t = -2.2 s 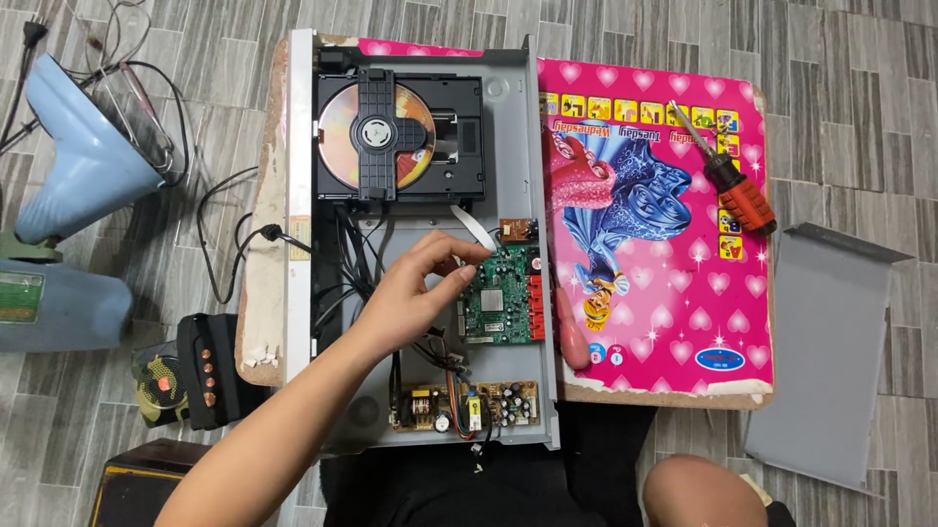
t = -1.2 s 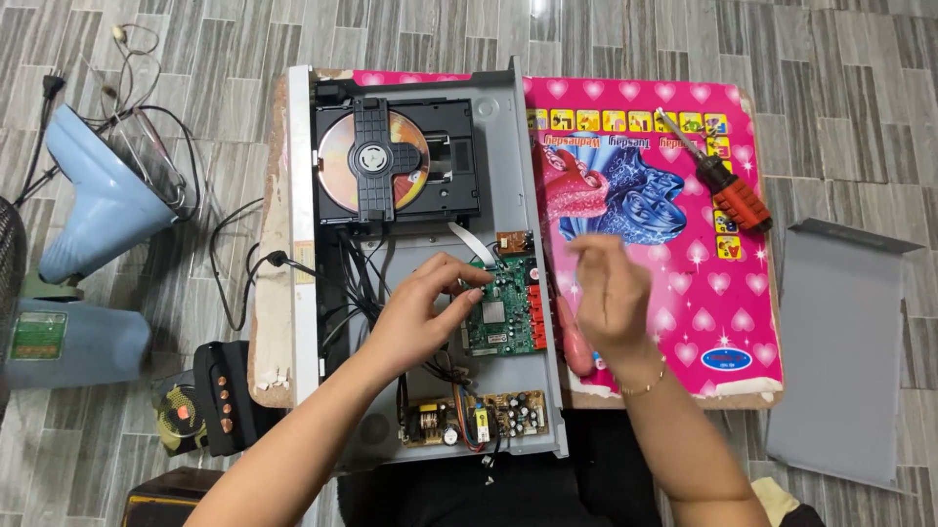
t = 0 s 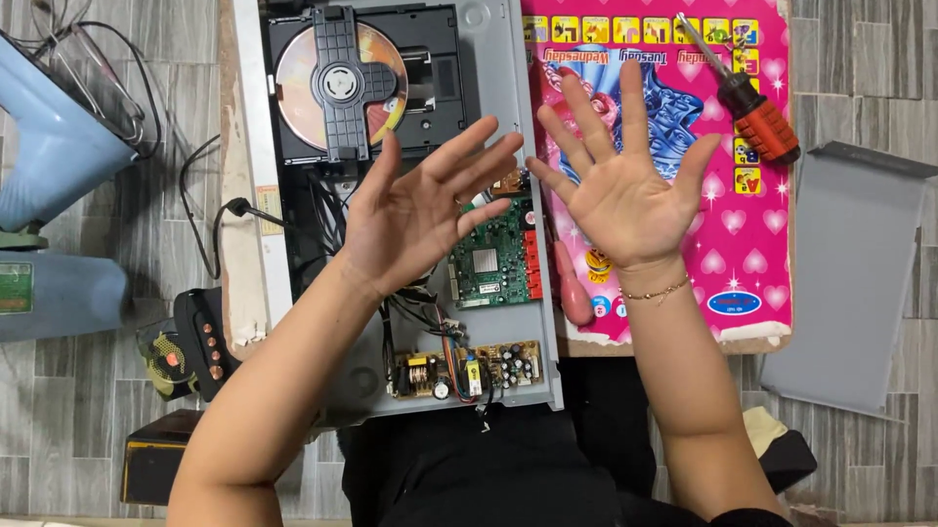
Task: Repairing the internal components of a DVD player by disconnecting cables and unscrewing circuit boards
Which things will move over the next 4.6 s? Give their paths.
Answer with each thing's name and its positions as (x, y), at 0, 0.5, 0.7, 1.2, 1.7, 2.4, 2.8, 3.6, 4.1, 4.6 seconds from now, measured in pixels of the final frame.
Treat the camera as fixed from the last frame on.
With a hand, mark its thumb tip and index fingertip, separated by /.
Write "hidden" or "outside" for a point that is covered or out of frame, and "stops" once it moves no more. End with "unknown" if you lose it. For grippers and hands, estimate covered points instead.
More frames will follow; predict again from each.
small white ribbon piece: hidden hidden hidden hidden hidden hidden (504, 202) (644, 144) hidden hidden
left hand: (392, 136)/(495, 125) (463, 192)/(459, 199) (448, 238)/(480, 214) (443, 205)/(453, 192) (462, 229)/(453, 216) (489, 217)/(479, 214) (492, 217)/(486, 210) (466, 199)/(477, 185) (463, 191)/(472, 173) (461, 192)/(471, 173)
right hand: (712, 137)/(624, 68) (602, 171)/(578, 145) (587, 178)/(567, 153) (573, 167)/(566, 153) (569, 158)/(558, 145) (486, 230)/(497, 195) (512, 200)/(512, 200) (655, 139)/(664, 139) (645, 149)/(671, 117) (666, 135)/(667, 126)

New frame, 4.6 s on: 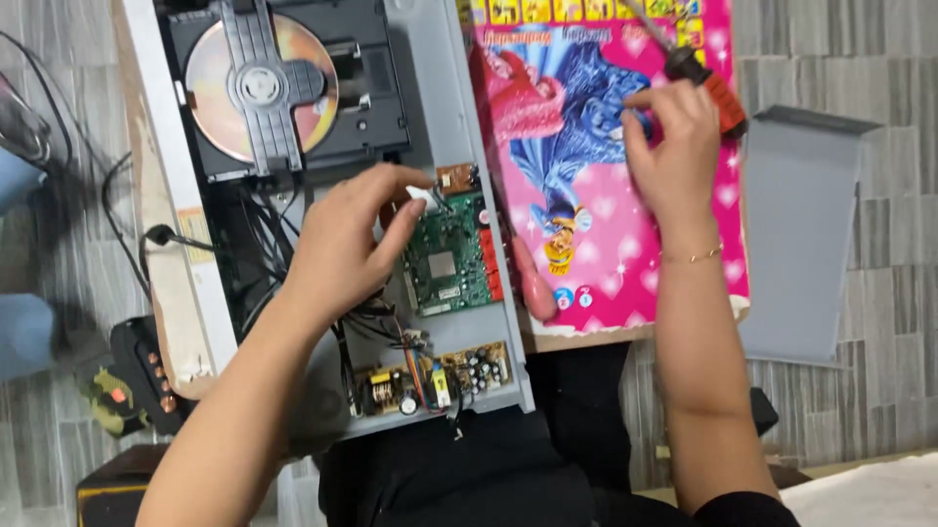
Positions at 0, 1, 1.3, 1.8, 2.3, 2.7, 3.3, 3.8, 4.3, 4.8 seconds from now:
multicolored cable with red connector: (416, 375) (416, 375) (416, 375) (416, 375) (416, 375) (416, 375) (398, 342) (376, 302) (382, 236) (371, 227)
bundle of black cables with white connectors: (270, 237) (270, 237) (270, 237) (270, 237) (270, 237) (270, 237) (270, 237) (310, 281) (346, 321) (345, 300)
left hand: (417, 210)/(426, 187) (427, 210)/(435, 207) (427, 217)/(434, 213) (408, 206)/(406, 201) (447, 280)/(442, 278) (420, 286)/(406, 281) (420, 326)/(418, 321) (373, 274)/(377, 272) (349, 247)/(355, 222) (323, 245)/(346, 248)
right hand: (628, 119)/(629, 111) (600, 170)/(610, 136) (605, 166)/(629, 119) (631, 167)/(625, 160) (529, 306)/(522, 290) (506, 351)/(501, 331) (497, 360)/(484, 343) (493, 357)/(483, 341) (433, 385)/(408, 342) (434, 382)/(411, 337)

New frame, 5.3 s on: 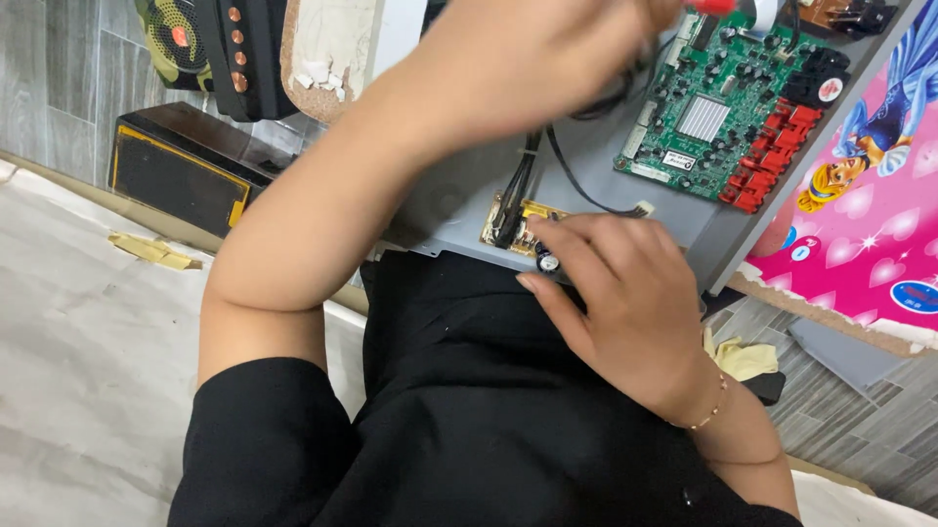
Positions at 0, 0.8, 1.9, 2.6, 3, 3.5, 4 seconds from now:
multicolored cable with red connector: (706, 6) (657, 91) stops
bundle of black cables with white connectors: (572, 117) (550, 86) (553, 94) (541, 101) (540, 101) (533, 97) (529, 101)
left hand: (643, 19)/(657, 13) (509, 197)/(489, 198) (494, 222)/(475, 217) (499, 225)/(476, 228) (497, 218)/(475, 228) (495, 219)/(472, 232) (497, 243)/(469, 274)
right hand: (528, 276)/(536, 215) (571, 260)/(581, 207) (573, 261)/(580, 204) (578, 254)/(578, 192) stops

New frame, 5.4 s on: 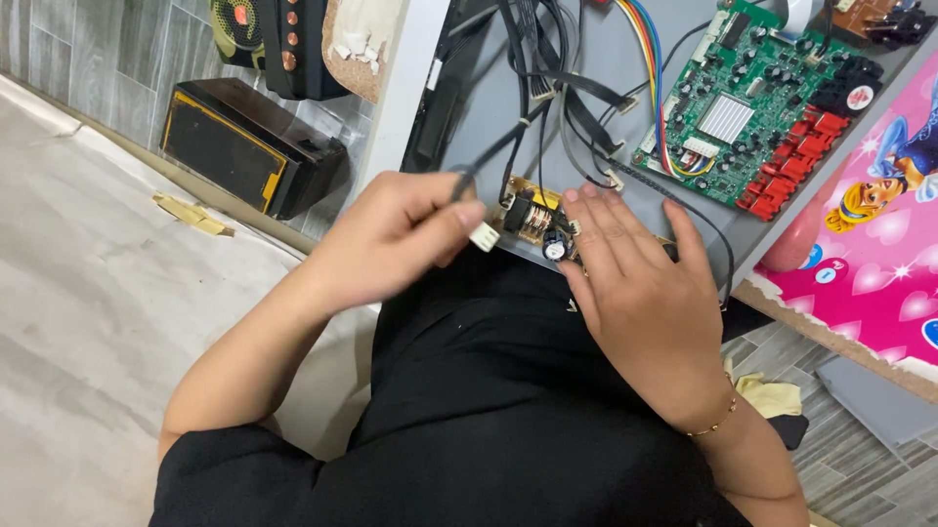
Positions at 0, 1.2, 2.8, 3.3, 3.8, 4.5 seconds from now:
multicolored cable with red connector: (654, 76) (654, 76) (766, 78) (747, 81) (733, 83) (760, 81)
bundle of black cables with white connectors: (542, 91) (560, 94) (497, 37) (473, 39) (456, 41) (550, 59)
left hand: (478, 213)/(452, 253) (509, 213)/(480, 211) outside/(492, 23) unknown
right hand: (568, 259)/(572, 188) (527, 241)/(545, 193) (740, 233)/(822, 180) unknown

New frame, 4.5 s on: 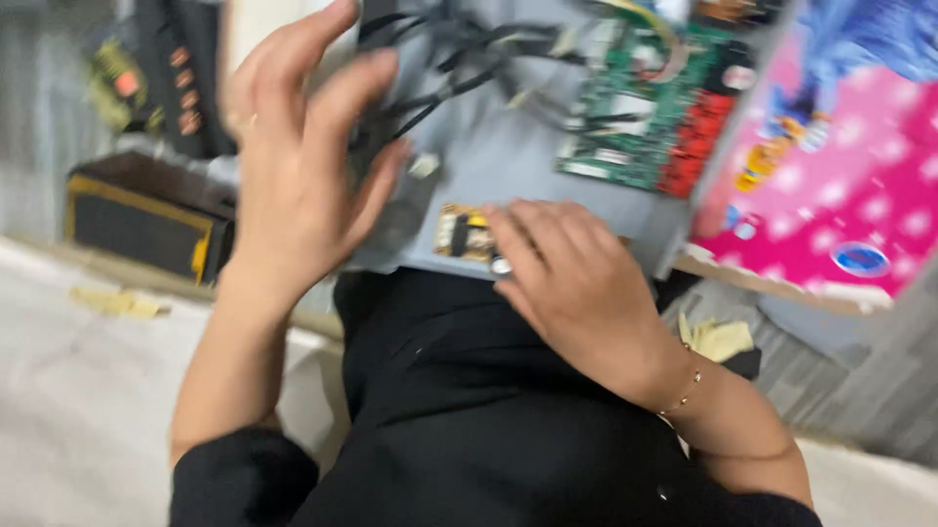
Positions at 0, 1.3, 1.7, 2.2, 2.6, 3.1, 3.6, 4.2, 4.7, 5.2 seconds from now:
pink-handled screwdriver: hidden (791, 394) (766, 367) (768, 373) (753, 393) (746, 401) (744, 409) (731, 392) (751, 437) (738, 382)
bundle of black cables with white connectors: (462, 62) (563, 95) stops
left hand: (410, 146)/(386, 59) (503, 136)/(500, 114) (543, 190)/(545, 164) (558, 238)/(556, 218) (552, 231)/(547, 217) (553, 230)/(544, 218) (557, 230)/(546, 218) (669, 349)/(762, 296) (749, 428)/(767, 403) (714, 399)/(753, 384)
right hand: (504, 282)/(495, 204) (822, 414)/(820, 389) (732, 416)/(830, 350) (739, 417)/(837, 357) (727, 442)/(816, 397) (715, 452)/(811, 414) (712, 456)/(806, 431) (737, 433)/(788, 372) (726, 460)/(825, 462) (797, 520)/(740, 447)

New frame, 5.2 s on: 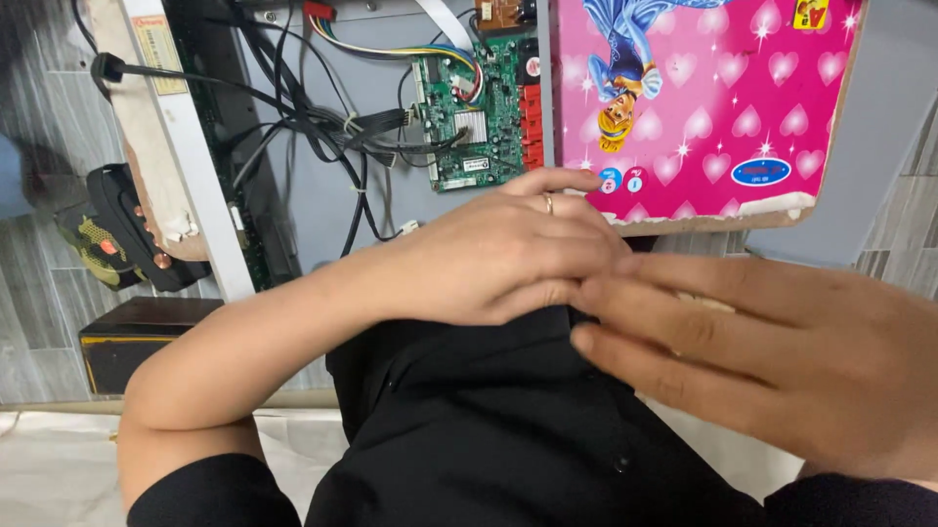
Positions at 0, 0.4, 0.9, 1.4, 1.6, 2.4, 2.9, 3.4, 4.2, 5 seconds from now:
pink-handled screwdriver: (604, 285) (629, 311) (621, 307) (612, 303) (613, 302) (617, 296) (619, 292) (639, 292) (626, 314) (643, 374)
left hand: (583, 307)/(612, 281) (606, 309)/(615, 274) (582, 322)/(594, 304) (602, 314)/(597, 268) (590, 304)/(627, 260) (594, 302)/(622, 274) (616, 308)/(605, 257) (598, 284)/(598, 258) (597, 314)/(588, 288) (582, 322)/(612, 291)
right hand: (681, 384)/(588, 334) (588, 344)/(666, 277) (667, 415)/(596, 389) (614, 346)/(628, 282) (669, 350)/(618, 295) (675, 354)/(605, 304) (609, 322)/(630, 268) (600, 313)/(665, 250) (583, 343)/(656, 293) (604, 405)/(620, 319)

